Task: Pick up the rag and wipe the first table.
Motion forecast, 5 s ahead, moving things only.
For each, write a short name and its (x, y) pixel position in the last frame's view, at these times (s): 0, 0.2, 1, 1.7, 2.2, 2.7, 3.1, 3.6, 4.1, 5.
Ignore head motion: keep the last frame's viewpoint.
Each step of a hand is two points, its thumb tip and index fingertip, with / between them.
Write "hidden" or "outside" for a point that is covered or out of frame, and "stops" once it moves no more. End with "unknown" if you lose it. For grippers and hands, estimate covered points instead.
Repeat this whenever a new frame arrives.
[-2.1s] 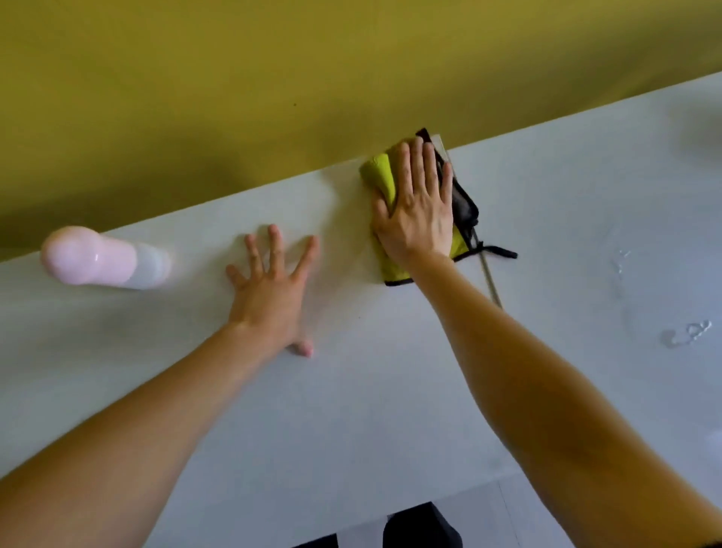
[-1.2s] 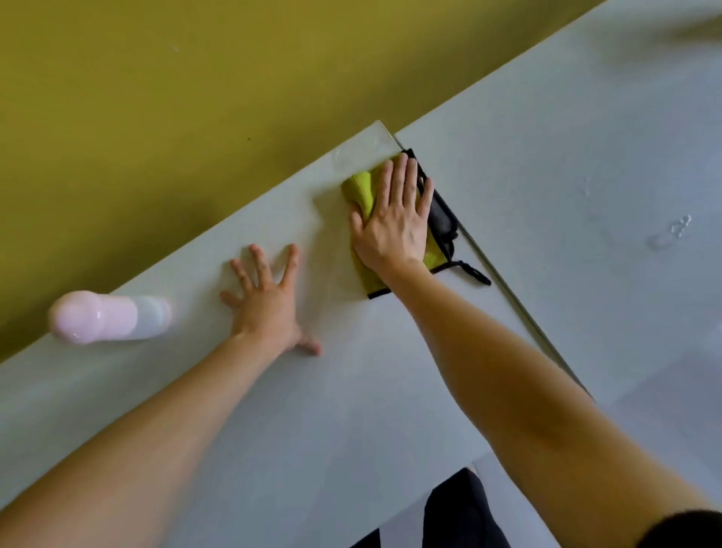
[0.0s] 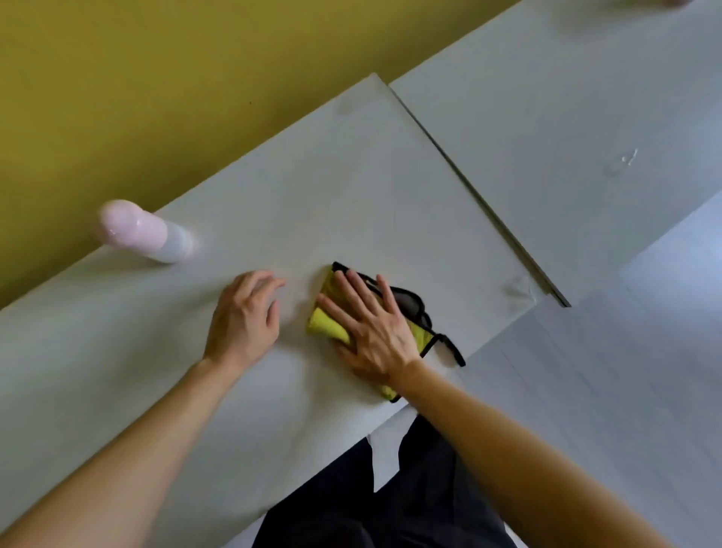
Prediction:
yellow-green rag with black trim: (372, 328) (407, 210) (404, 263) (432, 293) (438, 310) (446, 311) (415, 336) (253, 414) outside outside
white wheeled table: (192, 356) (192, 356) (192, 356) (192, 356) (205, 354) (199, 346) (191, 354) (176, 381) (134, 413) (134, 413)
left hand: (274, 302)/(282, 284) (236, 336)/(238, 316) (236, 363)/(206, 338) (332, 313)/(311, 273) (329, 318)/(308, 277) (360, 312)/(347, 270) (346, 326)/(333, 282) (127, 502)/(112, 472) outside outside
right hand: (331, 338)/(325, 289) (366, 200)/(381, 161) (364, 262)/(383, 215) (394, 297)/(406, 245) (406, 315)/(405, 266) (409, 312)/(418, 263) (377, 336)/(391, 287) (220, 452)/(193, 410) outside outside

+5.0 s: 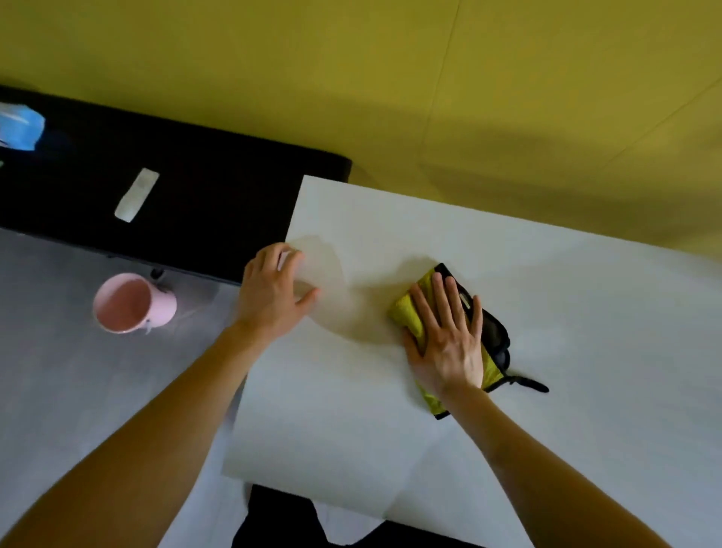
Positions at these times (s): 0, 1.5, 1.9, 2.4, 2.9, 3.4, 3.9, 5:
yellow-green rag with black trim: (451, 339) (277, 452) (255, 437) (275, 465) (327, 476) (349, 478) (380, 483) (491, 505)
white wheeled table: (541, 379) (548, 379) (528, 363) (501, 355) stops
left hand: (315, 292)/(297, 260) (303, 303)/(335, 323) (278, 292)/(310, 319) (257, 370)/(344, 370) (255, 372)/(353, 388) (250, 373)/(350, 388) (271, 382)/(357, 384) (421, 455)/(466, 457)
right hand: (408, 328)/(422, 285) (260, 448)/(307, 419) (227, 400)/(275, 410) (289, 470)/(317, 493) (332, 481)/(361, 518) (350, 471)/(387, 513) (387, 483)/(425, 530) (503, 512)/outside

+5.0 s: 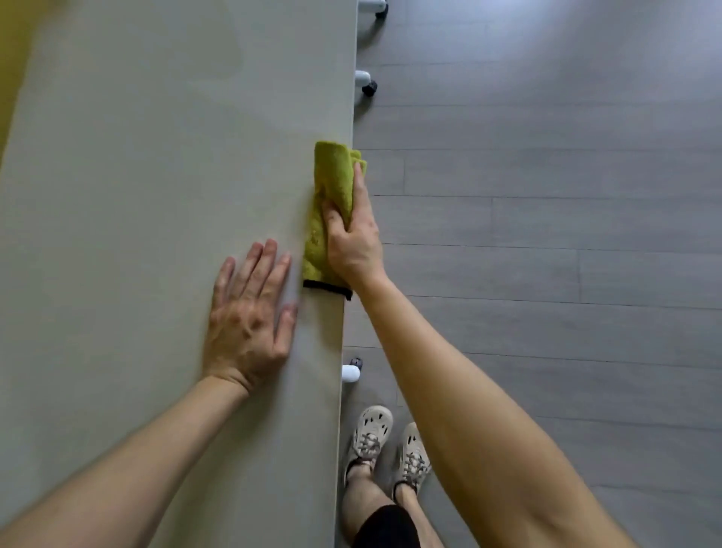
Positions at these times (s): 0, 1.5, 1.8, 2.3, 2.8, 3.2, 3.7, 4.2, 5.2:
yellow-green rag with black trim: (333, 217) (348, 46) outside outside outside outside outside outside outside
left hand: (288, 298)/(280, 249) outside outside outside outside outside outside outside outside
right hand: (330, 205)/(361, 159) (338, 45)/outside outside outside outside outside outside outside outside

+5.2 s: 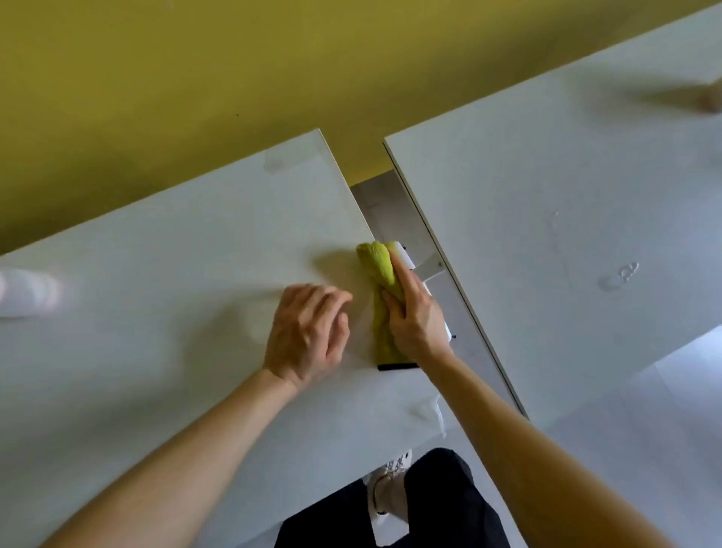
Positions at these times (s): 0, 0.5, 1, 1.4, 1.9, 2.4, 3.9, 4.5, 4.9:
yellow-green rag with black trim: (389, 303) (346, 221) (331, 199) (339, 205) (334, 189) (341, 202) (319, 180) (219, 205) (216, 203)
left hand: (341, 309)/(343, 291) (311, 246)/(287, 198) (313, 247)/(282, 205) (323, 266)/(295, 223) (325, 264)/(298, 222) (324, 261)/(297, 220) (312, 257)/(286, 223) (203, 284)/(195, 249) (111, 302)/(106, 298)
right hand: (387, 288)/(391, 247) (347, 204)/(359, 167) (326, 179)/(340, 148) (333, 187)/(344, 151) (332, 173)/(342, 135) (337, 186)/(347, 147) (307, 167)/(306, 140) (160, 195)/(185, 197) (160, 194)/(181, 189)

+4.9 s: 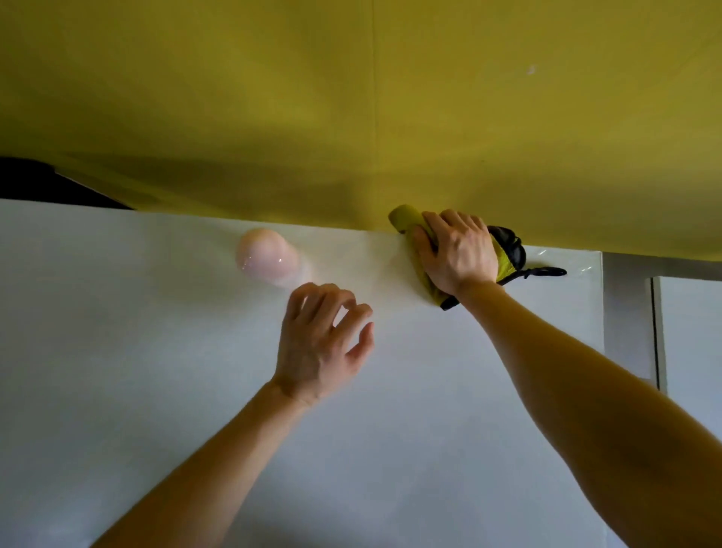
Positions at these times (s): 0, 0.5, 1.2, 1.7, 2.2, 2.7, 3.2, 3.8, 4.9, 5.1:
yellow-green rag with black trim: (457, 253) (384, 255) (407, 252) (510, 273) (562, 273) (573, 277) (553, 276) (556, 276) (323, 252) (317, 255)
pink and white bottle: (271, 258) (250, 319) (152, 397) stops
white wheeled table: (271, 395) (271, 395) (271, 395) (279, 379) (270, 388) stops
left hand: (364, 317)/(360, 310) (250, 338)/(245, 308) (256, 358)/(242, 324) (354, 278)/(353, 245) (350, 271)/(350, 243) (351, 271)/(353, 242) (351, 272)/(354, 242) (350, 272)/(354, 243) (175, 291)/(175, 248) (177, 291)/(177, 248)
right hand: (419, 226)/(429, 223) (340, 235)/(349, 215) (368, 233)/(384, 228) (477, 241)/(489, 254) (543, 241)/(548, 263) (556, 240)/(564, 261) (534, 244)/(540, 255) (525, 242)/(536, 232) (279, 221)/(296, 227) (275, 220)/(295, 227)

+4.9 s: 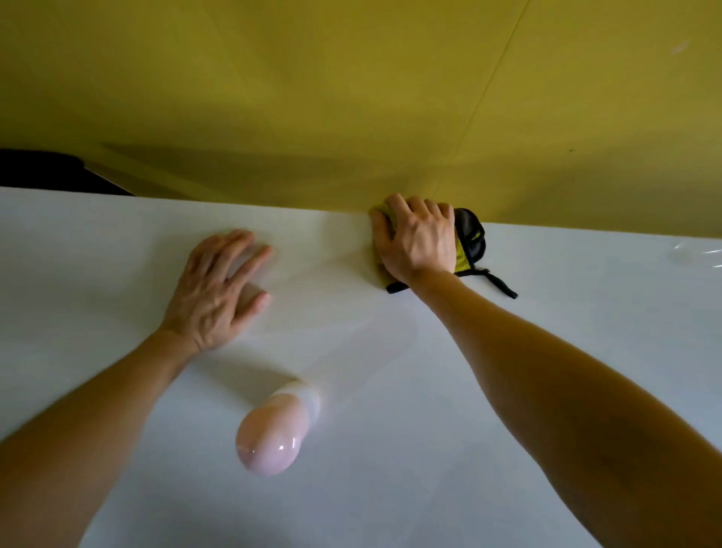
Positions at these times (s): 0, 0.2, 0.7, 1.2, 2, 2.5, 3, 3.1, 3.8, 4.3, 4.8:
yellow-green rag with black trim: (431, 244) (426, 248) (346, 234) (313, 233) (137, 221) (125, 216) (122, 221) (120, 216) (8, 213) outside outside
left hand: (266, 291)/(264, 243) (268, 291)/(267, 243) (272, 287)/(268, 242) (137, 271)/(146, 247) (41, 283)/(31, 232) (45, 281)/(33, 231) (43, 282)/(33, 231) (39, 281)/(32, 229) outside outside outside
right hand: (384, 210)/(396, 217) (380, 210)/(395, 217) (300, 203)/(315, 210) (271, 194)/(290, 204) (78, 191)/(104, 192) (77, 182)/(103, 190) (79, 185)/(106, 186) (74, 180)/(106, 176) outside/(10, 169) outside outside

